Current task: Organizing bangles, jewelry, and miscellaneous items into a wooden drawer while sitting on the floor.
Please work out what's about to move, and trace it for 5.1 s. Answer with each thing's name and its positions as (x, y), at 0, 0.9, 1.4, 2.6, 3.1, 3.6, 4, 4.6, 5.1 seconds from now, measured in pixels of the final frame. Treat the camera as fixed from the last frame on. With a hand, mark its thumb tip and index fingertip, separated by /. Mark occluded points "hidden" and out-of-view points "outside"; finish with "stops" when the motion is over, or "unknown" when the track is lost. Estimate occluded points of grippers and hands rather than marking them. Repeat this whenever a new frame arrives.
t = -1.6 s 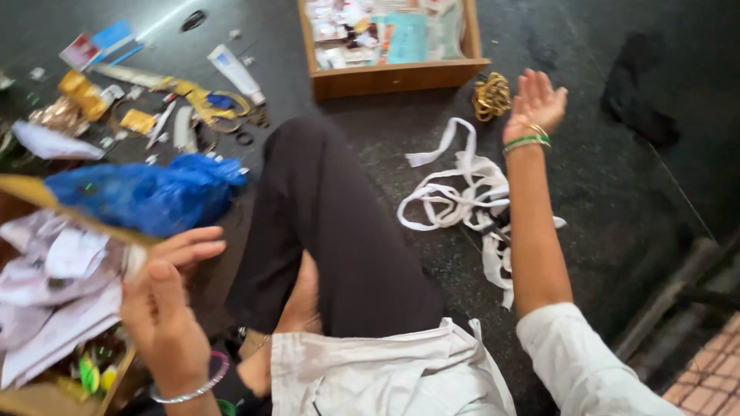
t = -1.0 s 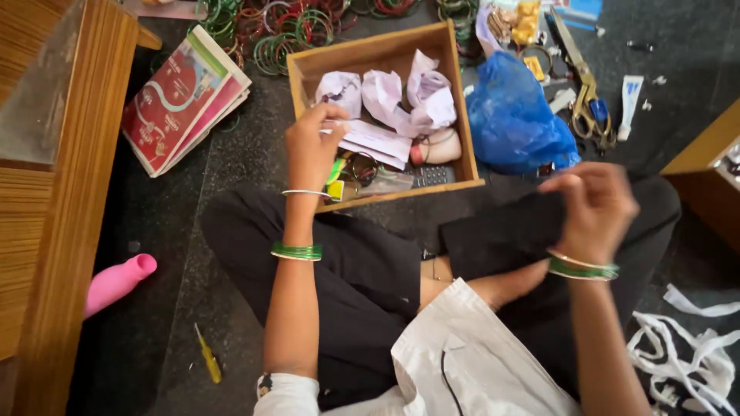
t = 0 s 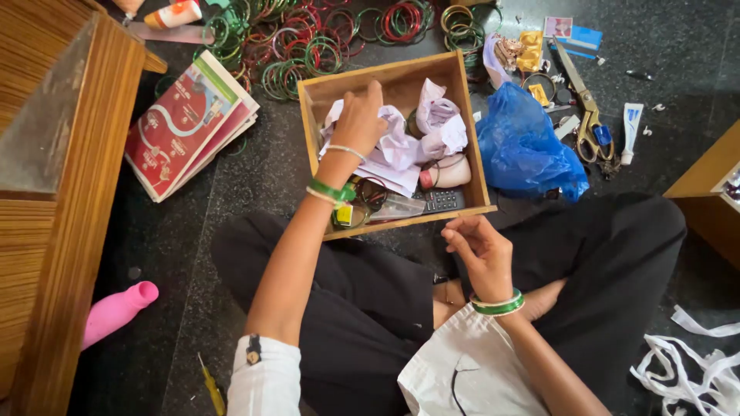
crumpled white paper: (394, 136) (426, 226) (437, 245) (467, 255) (452, 254) (446, 247) (457, 243) stops
white bottle with pink cap: (445, 173) (445, 173) (445, 173) (445, 173) (445, 180) (433, 181) (487, 174) outside outside
left hand: (381, 121)/(379, 98) (414, 238)/(405, 189) (431, 282)/(448, 240) (394, 236)/(394, 218) (432, 186)/(439, 173) (429, 198)/(419, 167) (471, 178)/(448, 148) (712, 357)/outside (676, 327)/(700, 288)
right hand: (448, 233)/(452, 226) (429, 235)/(431, 206) (446, 257)/(450, 236) (473, 258)/(476, 242) (464, 257)/(461, 237) (445, 251)/(466, 225) (528, 248)/(563, 222) outside outside

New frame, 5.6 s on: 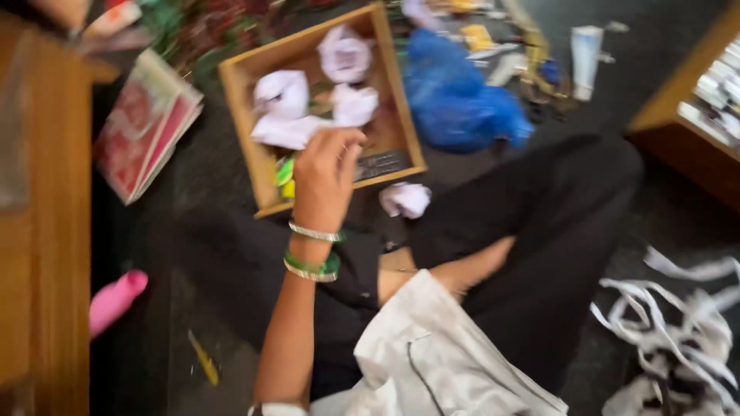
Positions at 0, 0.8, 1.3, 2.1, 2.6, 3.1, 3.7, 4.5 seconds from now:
white earring card: (287, 132) (307, 100) (249, 77) (267, 89) (277, 88) (277, 87) (260, 89) (265, 90)
small yellow box: (286, 188) (286, 188) (286, 188) (286, 188) (296, 196) outside (662, 31) (662, 31)
small blue and white box: hidden hidden hidden hidden hidden outside (634, 1) (634, 1)
green and yellow brush: (284, 172) (284, 172) (284, 172) (337, 173) (355, 154) stops
left hand: (355, 148)/(357, 137) (246, 101)/(257, 93) (198, 92)/(194, 86) (217, 98)/(211, 91) (227, 101)/(218, 93) (225, 103)/(212, 89) (206, 101)/(198, 94) (203, 101)/(197, 96)

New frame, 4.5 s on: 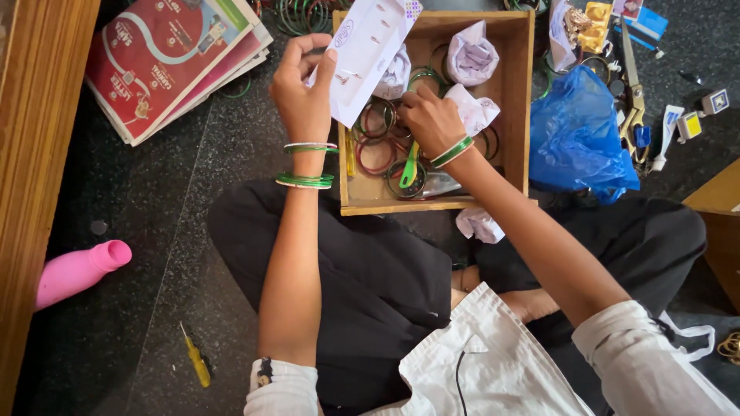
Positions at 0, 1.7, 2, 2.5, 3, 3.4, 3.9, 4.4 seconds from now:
white earring card: (370, 55) (475, 103) (465, 85) (458, 85) (458, 80) (462, 76) (462, 73) (473, 63)
left hand: (331, 51)/(326, 42) (434, 127)/(450, 126) (443, 160)/(457, 132) (425, 146)/(447, 122) (429, 130)/(444, 110) (429, 127)/(445, 107) (430, 126)/(444, 108) (438, 117)/(451, 82)

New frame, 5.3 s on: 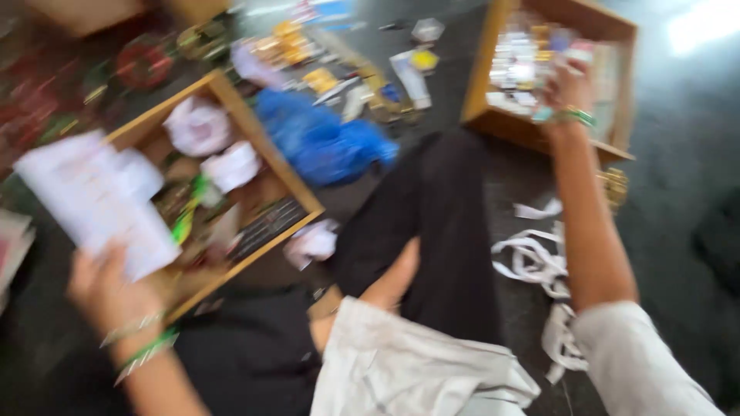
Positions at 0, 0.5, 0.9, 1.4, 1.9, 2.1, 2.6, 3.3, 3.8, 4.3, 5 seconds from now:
white earring card: (96, 206) (67, 230) outside (1, 271) outside outside outside (41, 291) (41, 291) (104, 254) (148, 272)
small clear plastic pouch: (224, 231) (224, 231) (206, 246) (209, 241) (195, 224) (191, 226) (172, 225) (124, 271) (134, 256) (212, 222) (166, 248)
paper-wrapped red bangle bundle: (139, 176) (139, 176) (139, 176) (139, 176) (139, 176) (139, 176) (139, 176) (139, 176) (139, 176) (139, 176) (122, 207)
left hand: (121, 248)/(104, 237) (102, 247)/(108, 227) (69, 271)/(49, 264) (109, 252)/(68, 251) (96, 256)/(57, 257) (88, 254)/(63, 251) (97, 249)/(64, 245) (182, 244)/(154, 214) (153, 232)/(170, 227) (177, 237)/(134, 223) (203, 248)/(185, 243)
right hand: (555, 66)/(563, 58) (256, 183)/(255, 175) (216, 205)/(213, 198) (231, 231)/(205, 219) (230, 198)/(235, 188) (229, 197)/(238, 191) (226, 198)/(223, 186) (206, 202)/(199, 191) (222, 210)/(205, 183) (270, 187)/(267, 175) (148, 210)/(111, 191)

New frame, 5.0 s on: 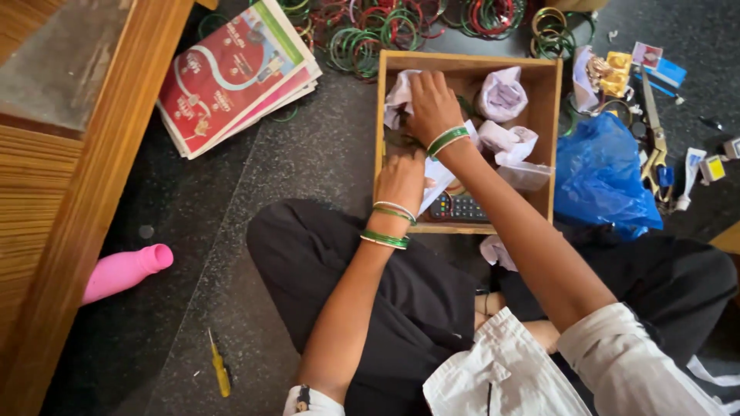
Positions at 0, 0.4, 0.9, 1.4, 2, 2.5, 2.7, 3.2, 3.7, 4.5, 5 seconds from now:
paper-wrapped red bangle bundle: (404, 98) (439, 108) (445, 128) (448, 117) (444, 117) (426, 114) (427, 114) (429, 125) (431, 141) (481, 139) (451, 135)
round paper-wrapped bundle: (502, 95) (502, 95) (502, 95) (502, 95) (502, 95) (502, 95) (502, 95) (502, 95) (502, 95) (502, 95) (485, 77)
black remote control: (460, 207) (460, 207) (460, 207) (460, 207) (460, 207) (464, 203) (466, 203) (700, 213) hidden hidden hidden
left hand: (428, 175)/(420, 160) (403, 118)/(406, 94) (428, 142)/(432, 98) (417, 134)/(425, 90) (421, 134)/(421, 95) (409, 122)/(402, 93) (409, 123)/(403, 94) (416, 128)/(409, 101) (415, 123)/(420, 114) (452, 145)/(471, 117) (432, 128)/(442, 118)
right hand: (412, 114)/(412, 82) (452, 113)/(460, 88) (455, 147)/(462, 87) (464, 131)/(467, 99) (474, 132)/(473, 111) (487, 212)/(481, 178) (487, 215)/(484, 190) (694, 245)/(705, 233) (651, 350)/(656, 348) (472, 158)/(476, 145) (460, 121)/(475, 93)

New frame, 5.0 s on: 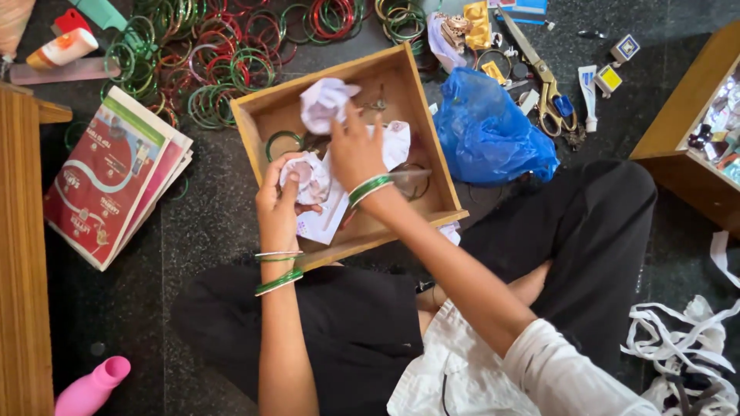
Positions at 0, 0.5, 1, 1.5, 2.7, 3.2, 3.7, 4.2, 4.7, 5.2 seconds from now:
paper-wrapped red bangle bundle: (305, 179) (295, 184) (291, 185) (288, 189) (326, 217) (363, 228) (366, 146) hidden hidden hidden
round paper-wrapped bundle: (327, 104) (280, 135) (280, 135) (280, 135) (280, 135) (280, 135) (280, 135) (280, 135) (280, 135) (302, 122)
small paper-wrapped bundle: (393, 143) (393, 143) (393, 143) (393, 143) (347, 146) (373, 183) (361, 111) (358, 104) (365, 106) (363, 108)
small metal key ring: (377, 104) (361, 114) (351, 118) hidden hidden hidden hidden hidden hidden hidden
left hand: (297, 174)/(303, 159) (283, 179)/(286, 163) (279, 180)/(282, 162) (280, 181)/(283, 165) (322, 176)/(324, 174) (373, 180)/(354, 177) (358, 107)/(342, 123) (348, 98)/(334, 106) (349, 98)/(329, 91) (320, 135)/(292, 112)
right hand: (338, 144)/(336, 116) (371, 111)/(370, 97) (366, 92)/(363, 105) (359, 87)/(366, 83) (371, 153)/(368, 130) (392, 178)/(383, 154) (402, 187)/(414, 165) (406, 180)/(416, 162) (408, 181)/(418, 162) (410, 176)/(421, 157)

